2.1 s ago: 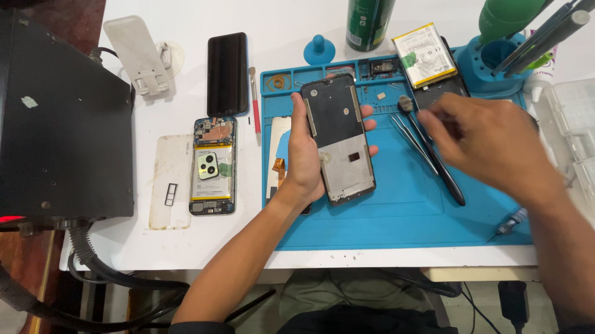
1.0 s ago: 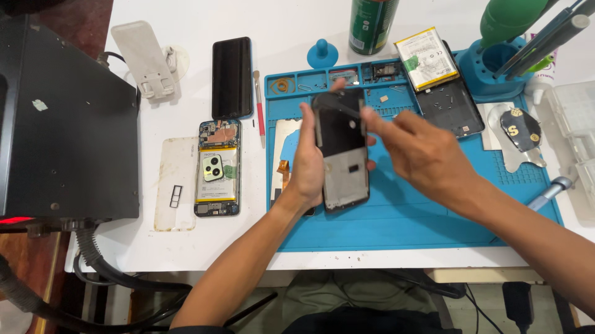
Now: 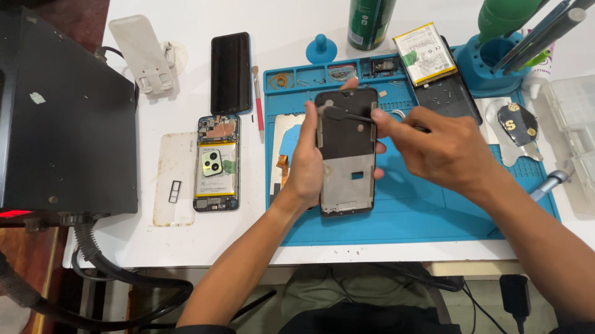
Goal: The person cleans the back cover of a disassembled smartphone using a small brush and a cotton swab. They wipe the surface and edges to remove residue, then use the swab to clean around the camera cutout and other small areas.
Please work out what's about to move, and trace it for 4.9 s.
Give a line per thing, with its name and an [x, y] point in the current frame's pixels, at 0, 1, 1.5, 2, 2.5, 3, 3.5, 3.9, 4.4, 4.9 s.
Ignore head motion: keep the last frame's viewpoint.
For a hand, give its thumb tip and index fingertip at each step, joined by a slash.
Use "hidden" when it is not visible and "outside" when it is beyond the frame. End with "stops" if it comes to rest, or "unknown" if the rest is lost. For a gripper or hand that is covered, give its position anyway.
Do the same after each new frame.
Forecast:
black and silver phone frame: [348, 152] [343, 147] [349, 149] [350, 149] [343, 147] [327, 137] [331, 138] [345, 147] [349, 150] [333, 138]
black toothbrush-style brush: [390, 123] [417, 105] [420, 111] [417, 109] [406, 118] [416, 116] [409, 118] [410, 113] [404, 123] [409, 115]
left hand: [306, 103]/[356, 81] [299, 101]/[364, 101] [305, 104]/[368, 100] [308, 106]/[373, 111] [304, 105]/[365, 113] [283, 94]/[346, 97] [285, 94]/[353, 101] [306, 102]/[370, 112] [313, 103]/[375, 116] [291, 102]/[352, 102]
right hand: [403, 134]/[377, 114] [418, 113]/[409, 93] [417, 114]/[413, 96] [421, 116]/[406, 97] [417, 125]/[401, 107] [412, 123]/[409, 108] [405, 124]/[409, 110] [415, 124]/[412, 106] [405, 132]/[404, 117] [406, 134]/[412, 128]

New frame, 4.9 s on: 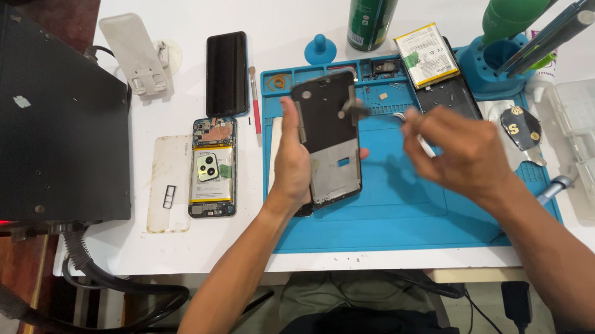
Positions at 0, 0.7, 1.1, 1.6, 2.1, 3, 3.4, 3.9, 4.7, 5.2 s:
black and silver phone frame: [329, 140] [347, 154] [345, 151] [323, 139] [332, 146] [343, 152] [344, 152] [345, 154] [351, 157] [350, 157]
black toothbrush-style brush: [405, 117] [407, 117] [412, 118] [405, 143] [410, 144] stops
curved metal tweezers: [421, 142] [421, 142] [421, 142] [421, 142] [414, 138] [375, 111] [378, 110] [377, 114] [379, 112] [382, 112]
left hand: [286, 104]/[348, 104] [312, 107]/[368, 113] [309, 105]/[368, 118] [270, 102]/[340, 98] [285, 108]/[350, 101] [295, 121]/[330, 108] [302, 119]/[337, 107] [303, 121]/[340, 108] stops
right hand: [403, 136]/[409, 130] [407, 122]/[408, 108] [414, 124]/[415, 111] [402, 147]/[409, 141] [406, 137]/[414, 130] [365, 116]/[378, 111] [363, 118]/[375, 113] [364, 119]/[379, 117] [368, 119]/[389, 123] [367, 118]/[387, 122]

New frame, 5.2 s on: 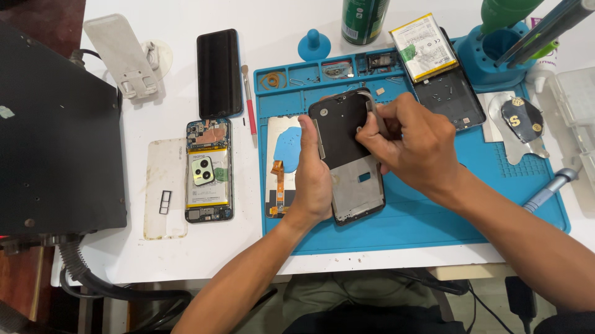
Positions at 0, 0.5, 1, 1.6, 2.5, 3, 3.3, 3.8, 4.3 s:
left hand: [300, 125]/[334, 109] [304, 127]/[340, 109] [305, 124]/[344, 110] [303, 125]/[332, 109] [308, 127]/[340, 108] [308, 118]/[364, 121] [307, 126]/[342, 112] [308, 119]/[377, 127] [308, 123]/[343, 106]

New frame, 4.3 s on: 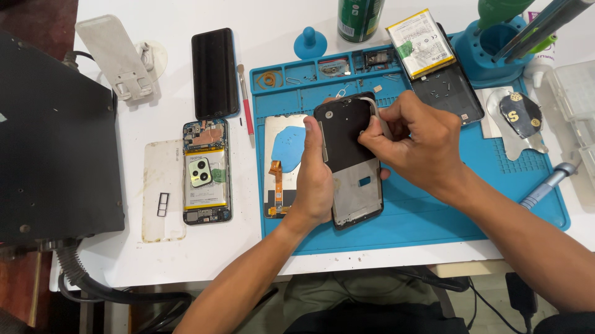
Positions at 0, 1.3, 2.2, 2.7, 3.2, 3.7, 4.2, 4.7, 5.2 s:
curved metal tweezers: [383, 124] [384, 124] [384, 125] [383, 122] [383, 120] [397, 102] [405, 116] [443, 97] [418, 104]
left hand: [305, 123]/[340, 105] [307, 129]/[337, 114] [310, 122]/[367, 124] [310, 119]/[368, 121] [303, 117]/[369, 122] [304, 115]/[369, 118] [316, 120]/[367, 118] [318, 117]/[374, 113] [313, 116]/[374, 120]
right hand: [369, 119]/[392, 123] [368, 120]/[390, 122] [369, 119]/[390, 123] [371, 119]/[388, 120] [377, 116]/[390, 114] [390, 102]/[401, 95] [373, 110]/[378, 100] [423, 84]/[421, 96] [382, 103]/[380, 94]

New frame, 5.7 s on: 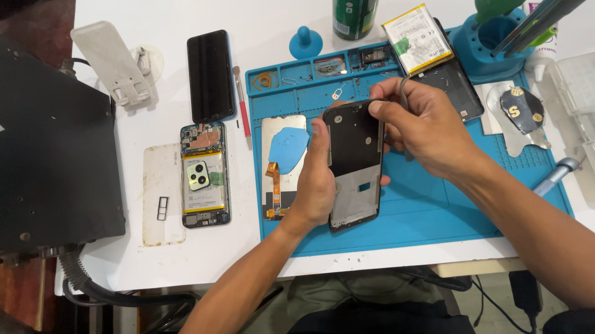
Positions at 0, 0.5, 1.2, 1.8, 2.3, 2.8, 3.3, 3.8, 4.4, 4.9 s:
black and silver phone frame: [354, 165] [353, 166] [343, 159] [341, 156] [347, 159] stops
curved metal tweezers: [405, 108] [406, 110] [406, 86] [382, 118] [386, 117] [386, 115] [393, 111] [393, 110] [387, 113] [385, 114]
left hand: [313, 120]/[367, 120] [312, 118]/[375, 128] [295, 116]/[365, 114] [295, 116]/[365, 121] [307, 119]/[349, 102] [307, 119]/[355, 105] [301, 115]/[364, 116] [302, 114]/[367, 117] [306, 116]/[366, 114] [303, 116]/[364, 112]
right hand: [376, 105]/[373, 103] [379, 104]/[374, 103] [398, 89]/[380, 83] [368, 115]/[379, 102] [370, 110]/[384, 111] [374, 111]/[383, 109] [381, 108]/[389, 104] [376, 104]/[396, 108] [373, 105]/[391, 114] [370, 104]/[388, 114]

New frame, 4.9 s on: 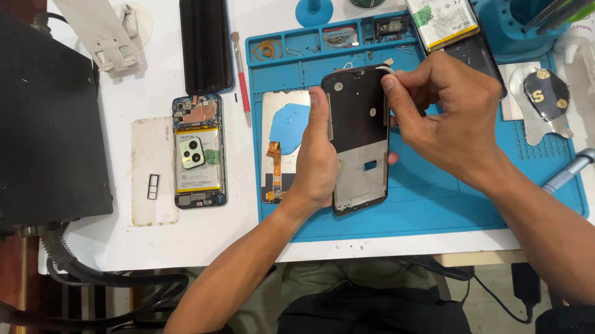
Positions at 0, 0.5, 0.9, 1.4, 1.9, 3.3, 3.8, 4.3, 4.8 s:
black and silver phone frame: [358, 140] [361, 141] [360, 143] [361, 141] [363, 141] [368, 148] stops
curved metal tweezers: [403, 90] [405, 90] [406, 92] [409, 94] [411, 92] [411, 91] [450, 74] [442, 81] [393, 97]
left hand: [312, 88]/[380, 87] [316, 92]/[385, 94] [319, 96]/[382, 93] [314, 91]/[382, 93] [315, 92]/[382, 89] [327, 91]/[392, 106] [327, 89]/[394, 97] [325, 92]/[390, 103] [322, 88]/[389, 99]
right hand: [388, 78]/[406, 90] [387, 76]/[408, 92] [389, 80]/[408, 98] [389, 80]/[411, 94] [390, 80]/[411, 93] [411, 77]/[411, 74] [413, 68]/[420, 56] [387, 98]/[398, 67] [378, 91]/[385, 79]

